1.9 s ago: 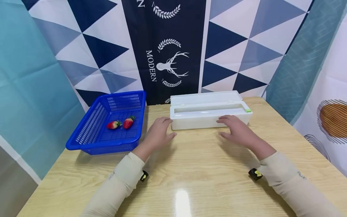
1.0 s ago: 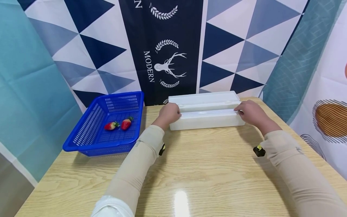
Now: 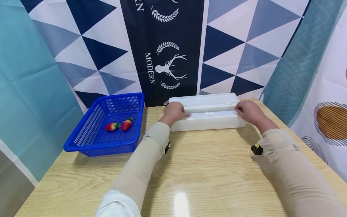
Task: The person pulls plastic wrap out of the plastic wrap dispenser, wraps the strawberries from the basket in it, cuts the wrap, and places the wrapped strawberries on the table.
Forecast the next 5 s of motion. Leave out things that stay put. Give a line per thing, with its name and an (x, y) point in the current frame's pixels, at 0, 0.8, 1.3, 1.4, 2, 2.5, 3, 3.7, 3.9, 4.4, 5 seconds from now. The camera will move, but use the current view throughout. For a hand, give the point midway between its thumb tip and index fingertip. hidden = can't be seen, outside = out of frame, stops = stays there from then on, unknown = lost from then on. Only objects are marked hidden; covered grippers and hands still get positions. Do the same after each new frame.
clear plastic wrap sheet: (210, 112) (211, 111) (210, 110) (210, 110) (209, 109) (207, 105) (206, 103) (206, 99) (206, 98) (204, 95) (203, 93)
left hand: (192, 115) (192, 114) (187, 110) (187, 110) (190, 119) (187, 116) (187, 110) (182, 97) (181, 94) (179, 89) (177, 84)
right hand: (242, 110) (242, 110) (244, 110) (244, 109) (242, 106) (240, 98) (240, 93) (245, 87) (245, 86) (240, 79) (242, 74)

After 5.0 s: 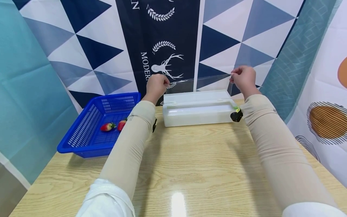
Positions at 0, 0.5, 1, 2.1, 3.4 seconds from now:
clear plastic wrap sheet: (200, 92) (199, 90) (200, 88) (201, 81) (204, 72)
left hand: (173, 84) (174, 79) (173, 74) (173, 61) (172, 45)
right hand: (237, 73) (241, 69) (242, 64) (248, 51) (257, 34)

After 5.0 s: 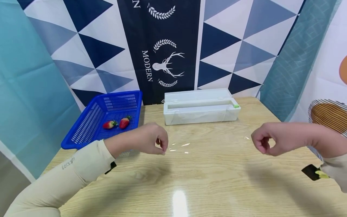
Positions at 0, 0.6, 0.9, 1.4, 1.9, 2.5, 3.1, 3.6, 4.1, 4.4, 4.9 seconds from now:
clear plastic wrap sheet: (206, 128) (207, 141) stops
red strawberry with green leaves: (124, 123) (124, 123) (124, 123) (124, 123) (124, 123) (124, 123) (124, 123) (125, 121) (126, 120) (125, 120) (123, 109)
left hand: (171, 153) (178, 171) (177, 171) (176, 175) (176, 161) (147, 121) (137, 102) (132, 110) (134, 119) (134, 115) (134, 104)
right hand: (271, 153) (260, 173) (255, 173) (253, 169) (227, 156) (206, 152) (205, 153) (204, 153) (204, 155) (204, 155) (207, 154)

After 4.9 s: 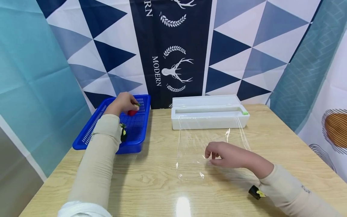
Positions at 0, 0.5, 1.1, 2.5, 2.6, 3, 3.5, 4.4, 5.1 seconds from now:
red strawberry with green leaves: (133, 111) (138, 112) (147, 121) (207, 160) (211, 160) (218, 158) (215, 162) stops
left hand: (143, 107) (149, 109) (158, 124) (217, 164) (220, 165) (226, 163) (227, 165) (191, 181) (184, 180)
right hand: (214, 160) (216, 160) (217, 159) (234, 161) (235, 161) (236, 161) (236, 162) (257, 181) (265, 185)

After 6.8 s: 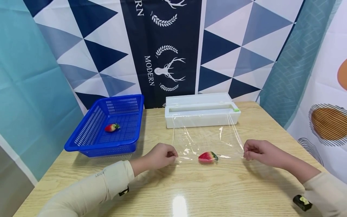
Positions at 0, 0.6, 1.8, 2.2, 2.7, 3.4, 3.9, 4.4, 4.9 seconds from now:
clear plastic wrap sheet: (207, 139) (207, 140) (207, 140) (206, 139) (206, 138) (205, 134) (205, 133) stops
red strawberry with green leaves: (207, 157) (207, 157) (207, 157) (206, 159) (207, 157) (208, 153) (206, 149) (205, 147) (205, 144)
left hand: (181, 159) (180, 159) (182, 156) (210, 163) (212, 160) (212, 153) (212, 146) (211, 144) (209, 146)
right hand: (252, 154) (249, 156) (255, 155) (222, 162) (218, 160) (216, 152) (216, 145) stops

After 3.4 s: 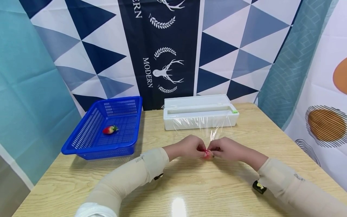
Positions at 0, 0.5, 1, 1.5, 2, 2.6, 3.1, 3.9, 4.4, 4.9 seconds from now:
red strawberry with green leaves: (207, 154) (204, 151) (204, 149) (203, 146) (202, 140) (200, 136) stops
left hand: (211, 154) (210, 148) (210, 146) (207, 148) (204, 139) (201, 132) (186, 138) (180, 139) (175, 136) (199, 129)
right hand: (215, 153) (214, 147) (214, 145) (212, 147) (211, 138) (212, 131) (227, 136) (232, 134) (236, 134) (237, 117)

